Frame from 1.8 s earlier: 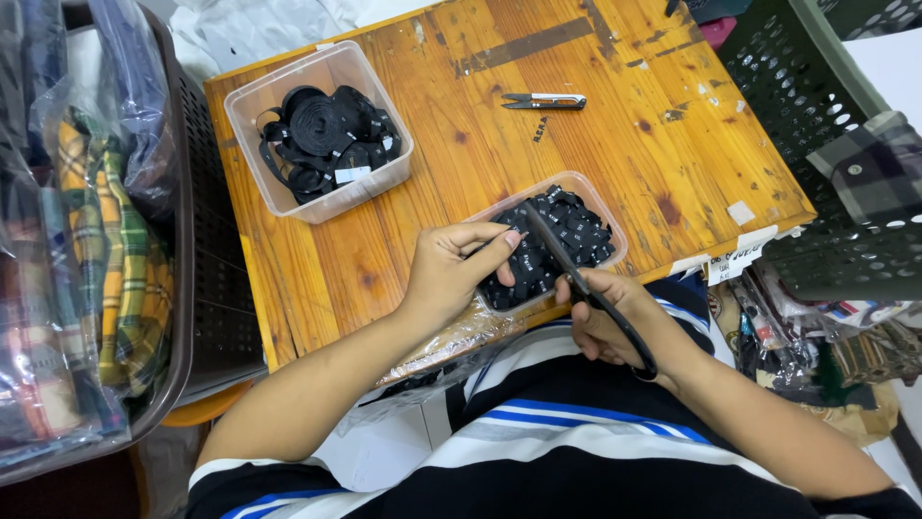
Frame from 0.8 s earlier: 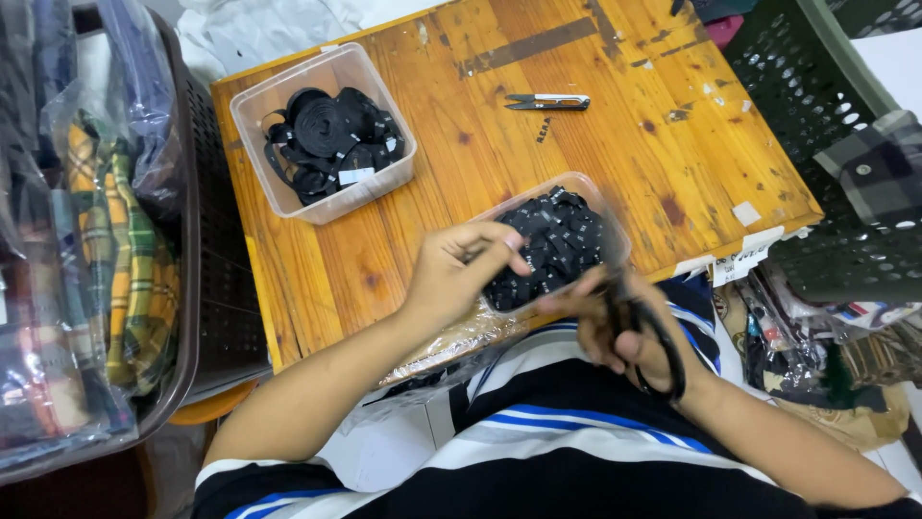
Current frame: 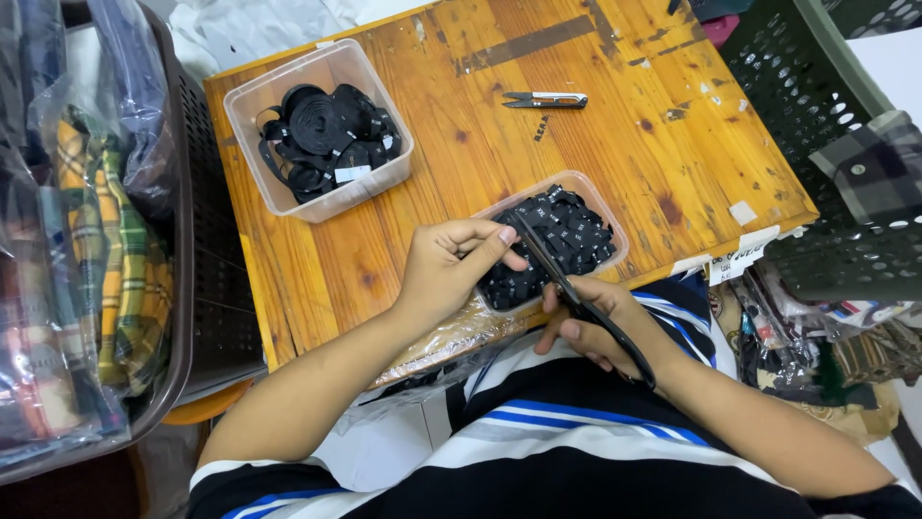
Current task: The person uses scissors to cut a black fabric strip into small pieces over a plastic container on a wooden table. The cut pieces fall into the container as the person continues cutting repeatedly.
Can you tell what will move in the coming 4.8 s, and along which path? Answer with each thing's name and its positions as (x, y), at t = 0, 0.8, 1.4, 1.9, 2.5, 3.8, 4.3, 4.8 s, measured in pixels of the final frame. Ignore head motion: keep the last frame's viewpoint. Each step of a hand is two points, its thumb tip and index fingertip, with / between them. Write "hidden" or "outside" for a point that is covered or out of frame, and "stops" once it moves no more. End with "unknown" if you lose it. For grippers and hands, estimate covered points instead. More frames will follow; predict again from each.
large black scissors: (575, 298) (575, 296) (595, 283) (613, 241) (629, 266) (576, 296) (573, 295) (603, 277)
black fabric strip: (507, 225) (508, 225) (510, 232) (547, 282) (523, 249) (509, 226) stops
left hand: (512, 230)/(521, 239) (516, 233)/(524, 247) (514, 233)/(526, 241) (544, 279)/(549, 290) (519, 249)/(532, 250) (511, 236)/(521, 238) (511, 235)/(522, 238) (503, 224)/(518, 229)
right hand: (558, 330)/(544, 308) (552, 309)/(537, 311) (563, 300)/(560, 287) (553, 284)/(579, 239) (596, 297)/(593, 260) (551, 308)/(542, 311) (551, 303)/(541, 312) (585, 290)/(569, 284)

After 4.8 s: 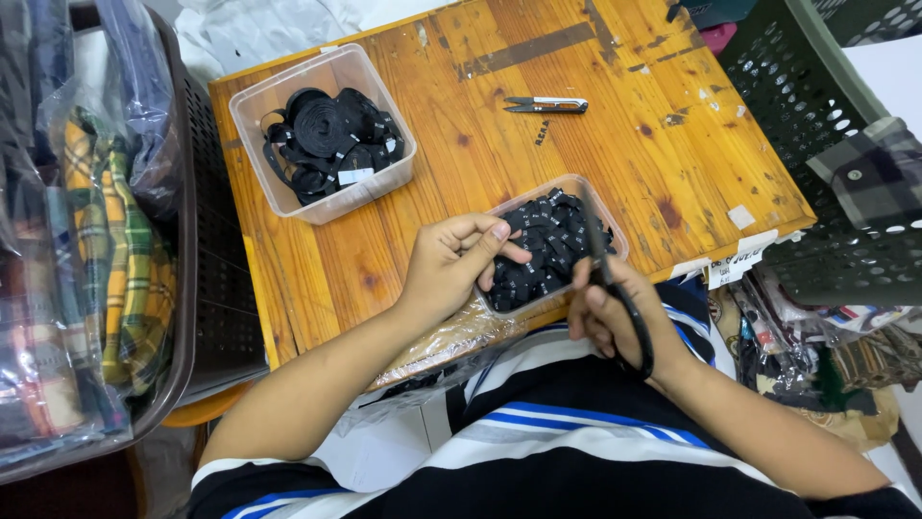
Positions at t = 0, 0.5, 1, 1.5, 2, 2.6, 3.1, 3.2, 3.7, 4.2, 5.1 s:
large black scissors: (604, 277) (629, 263) (639, 267) (578, 291) stops
black fabric strip: (506, 228) (558, 292) (538, 257) (509, 217) (508, 214) (510, 229) stops
left hand: (505, 223)/(520, 229) (555, 295)/(554, 309) (529, 258)/(542, 266) (503, 223)/(520, 223) (503, 223)/(519, 220) (514, 239)/(531, 238) stops
right hand: (586, 290)/(570, 284) (563, 297)/(597, 263) (615, 287)/(609, 256) (565, 334)/(552, 305) (583, 366)/(544, 312) (587, 352)/(543, 309) (575, 336)/(546, 310) (574, 330)/(547, 310) (561, 302)/(544, 313) (564, 297)/(543, 309) (572, 310)/(546, 317)

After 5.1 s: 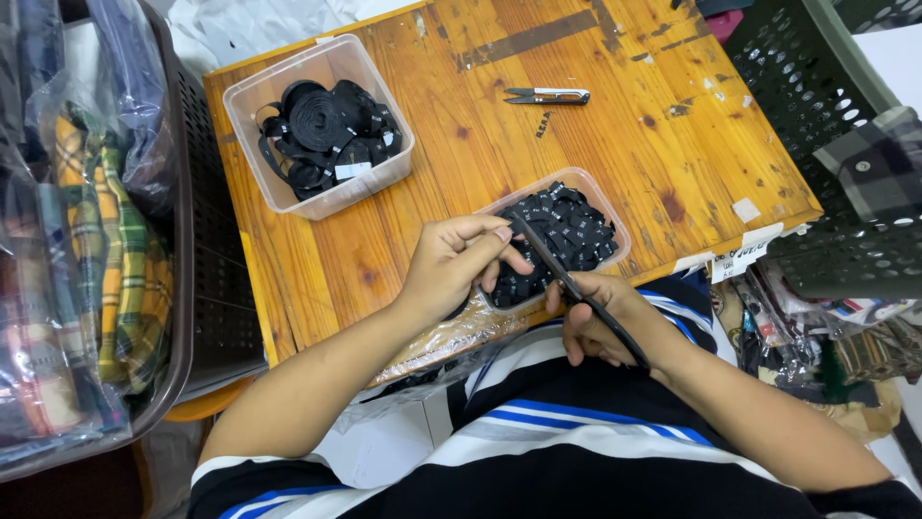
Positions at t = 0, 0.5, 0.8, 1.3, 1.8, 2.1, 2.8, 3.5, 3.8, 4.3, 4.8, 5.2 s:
large black scissors: (575, 291) (632, 233) (607, 218) (639, 313) (601, 362) (594, 295) (584, 291) (581, 293) (582, 294) (602, 291) (593, 231) (608, 202)
black fabric strip: (510, 228) (535, 250) (539, 258) (514, 220) (506, 220) (510, 198) (511, 225) (508, 226) (508, 227) (506, 220) (552, 283) (551, 262)
left hand: (506, 234)/(526, 234) (528, 251)/(545, 260) (541, 263)/(551, 277) (513, 231)/(525, 239) (509, 224)/(517, 233) (499, 214)/(511, 218) (519, 237)/(529, 236) (518, 235)/(525, 238) (518, 236)/(526, 239) (503, 222)/(522, 229) (550, 281)/(553, 296) (536, 270)/(542, 263)
right hand: (573, 308)/(546, 314) (568, 261)/(592, 217) (547, 254)/(572, 217) (600, 382)/(549, 263) (594, 391)/(579, 301) (605, 345)/(589, 291) (601, 332)/(590, 301) (596, 333)/(591, 316) (594, 336)/(592, 320) (636, 345)/(614, 304) (559, 280)/(601, 239) (572, 250)/(614, 207)

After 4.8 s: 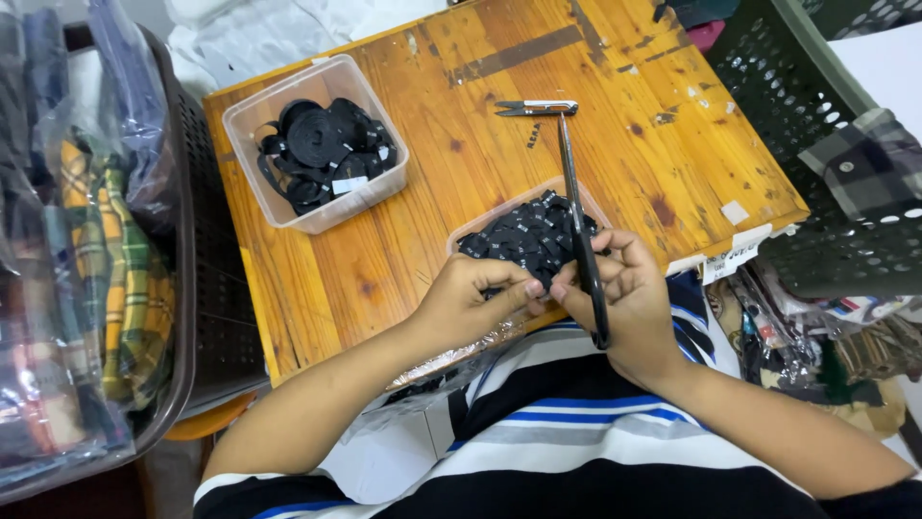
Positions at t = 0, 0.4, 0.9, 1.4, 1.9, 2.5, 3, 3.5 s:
large black scissors: (582, 238) (596, 209) (602, 265) (565, 293) (565, 292) (566, 295) (565, 299) (577, 293)
black fabric strip: (545, 290) (543, 270) (504, 227) (498, 212) (498, 223) stops
left hand: (542, 288)/(545, 302) (528, 277)/(534, 271) (498, 241)/(505, 238) (486, 215)/(493, 214) (494, 231)/(502, 229) stops
right hand: (551, 287)/(591, 245) (563, 257)/(602, 214) (617, 337)/(605, 253) (603, 343)/(570, 319) (573, 318)/(575, 316) (569, 322)/(575, 316) (568, 334)/(571, 324) (572, 336)/(572, 318)

